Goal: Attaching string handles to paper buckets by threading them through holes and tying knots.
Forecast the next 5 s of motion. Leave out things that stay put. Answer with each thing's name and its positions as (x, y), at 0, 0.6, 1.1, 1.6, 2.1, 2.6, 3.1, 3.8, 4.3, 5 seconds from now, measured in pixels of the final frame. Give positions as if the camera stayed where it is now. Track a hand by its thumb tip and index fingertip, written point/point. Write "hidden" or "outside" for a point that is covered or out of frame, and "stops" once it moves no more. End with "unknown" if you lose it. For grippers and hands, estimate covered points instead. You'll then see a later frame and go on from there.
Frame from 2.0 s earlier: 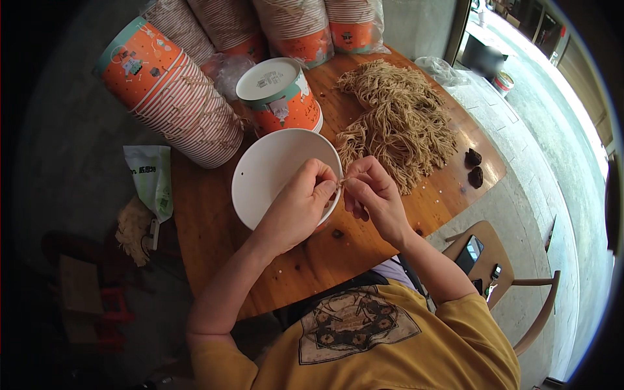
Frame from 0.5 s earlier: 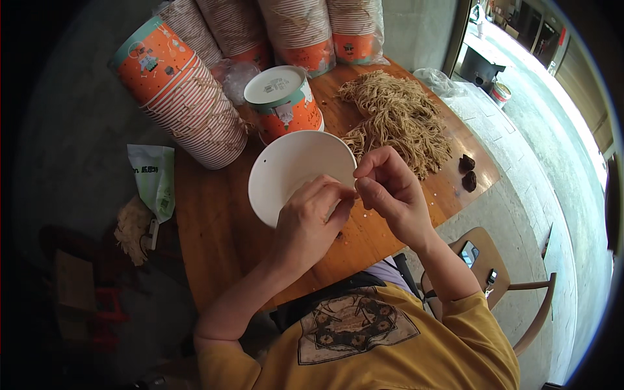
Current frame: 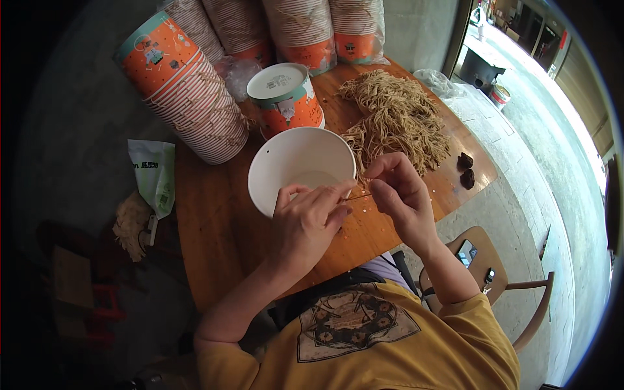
orange paper bucket with white interior: (302, 174) (309, 168) (310, 168) (295, 173) (261, 183) (268, 175) (258, 181) (267, 178) stops
piece of tan twine: (357, 197) (349, 203) (334, 208) (308, 202) (284, 148) (297, 172) (260, 177) (297, 180) (287, 172) (285, 173)
left hand: (348, 210)/(349, 193) (341, 208)/(344, 198) (331, 218)/(335, 206) (283, 219)/(285, 215) (208, 174)/(215, 177) (247, 196)/(255, 165) (324, 210)/(322, 193) (290, 183)/(287, 177) (275, 195)/(283, 186) (282, 201)/(286, 185)
right hand: (374, 184)/(373, 177) (355, 209)/(356, 204) (345, 205)/(339, 201) (330, 168)/(311, 183) (416, 116)/(389, 107) (316, 204)/(305, 207) (318, 222)/(314, 216) (310, 190)/(307, 186) (305, 201)/(308, 199) (304, 201)/(303, 200)

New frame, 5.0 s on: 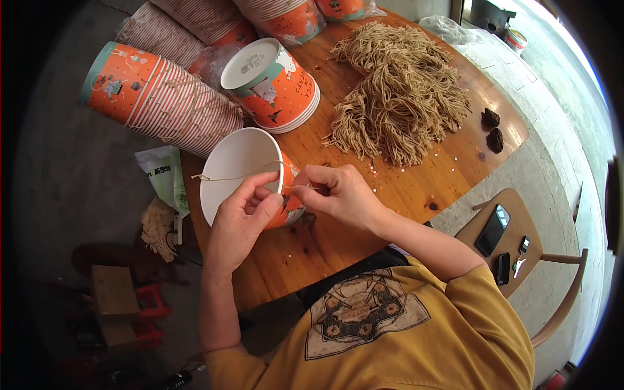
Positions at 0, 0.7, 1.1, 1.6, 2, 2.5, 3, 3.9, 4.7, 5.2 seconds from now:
orange paper bucket with white interior: (251, 178) (250, 179) (251, 179) (246, 190) (241, 194) (243, 193) (248, 187) stops
piece of tan twine: (275, 164) (270, 166) (275, 167) (287, 178) (281, 164) (278, 166) (285, 156) (286, 158) (304, 167) (297, 169)
left hand: (274, 197)/(278, 177) (272, 204)/(273, 180) (274, 199)/(278, 181) (271, 186)/(273, 190) (250, 169)/(255, 177) (282, 161)/(288, 157) (284, 161)/(295, 160) (295, 169)/(300, 158) (300, 178)/(298, 150) (296, 182)/(295, 142)
right hand: (300, 192)/(301, 190) (293, 189)/(297, 187) (294, 190)/(301, 188) (296, 197)/(300, 186) (314, 193)/(317, 188) (259, 170)/(268, 155) (301, 158)/(306, 149) (308, 155)/(295, 151) (311, 159)/(316, 158) (302, 174)/(306, 163)

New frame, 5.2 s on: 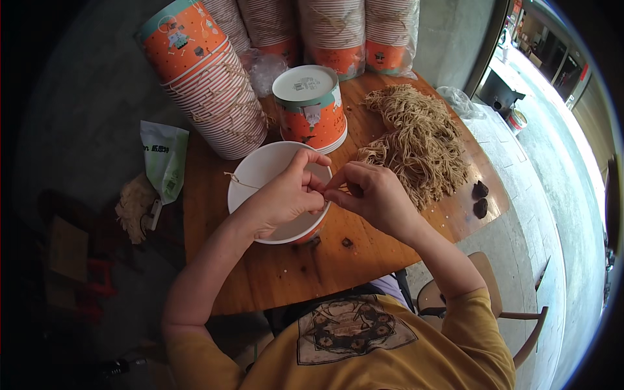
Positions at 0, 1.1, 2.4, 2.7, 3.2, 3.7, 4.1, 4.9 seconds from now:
left hand: (322, 203)/(328, 168) (325, 200)/(322, 190) (326, 196)/(321, 195) (324, 196)/(319, 195) (315, 199)/(316, 187) (327, 202)/(323, 193) (322, 201)/(320, 195) (321, 198)/(320, 190)
right hand: (331, 197)/(337, 189) (338, 194)/(341, 194) (339, 191)/(339, 193) (337, 196)/(339, 190) (335, 198)/(340, 193) (337, 202)/(339, 198) stops

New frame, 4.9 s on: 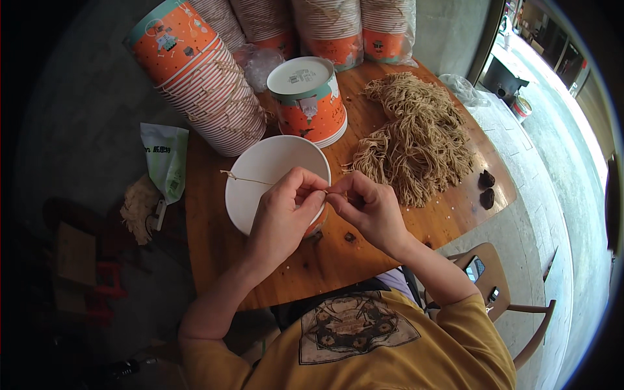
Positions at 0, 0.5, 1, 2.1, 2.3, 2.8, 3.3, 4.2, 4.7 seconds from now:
right hand: (332, 198)/(338, 196) (331, 198)/(336, 194) (332, 196)/(337, 187) (340, 188)/(342, 184) (342, 188)/(339, 184) (338, 192)/(343, 186) (339, 194)/(339, 192) (337, 199)/(342, 194) (338, 201)/(342, 198)

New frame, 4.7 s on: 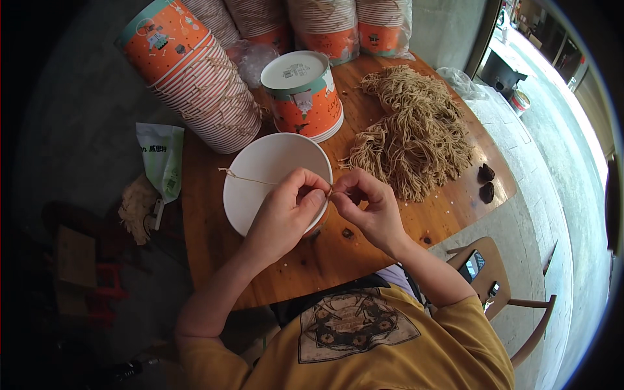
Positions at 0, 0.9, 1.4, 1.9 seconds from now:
right hand: (335, 197)/(338, 194) (336, 195)/(335, 192) (345, 177)/(341, 184) (347, 176)/(343, 182)

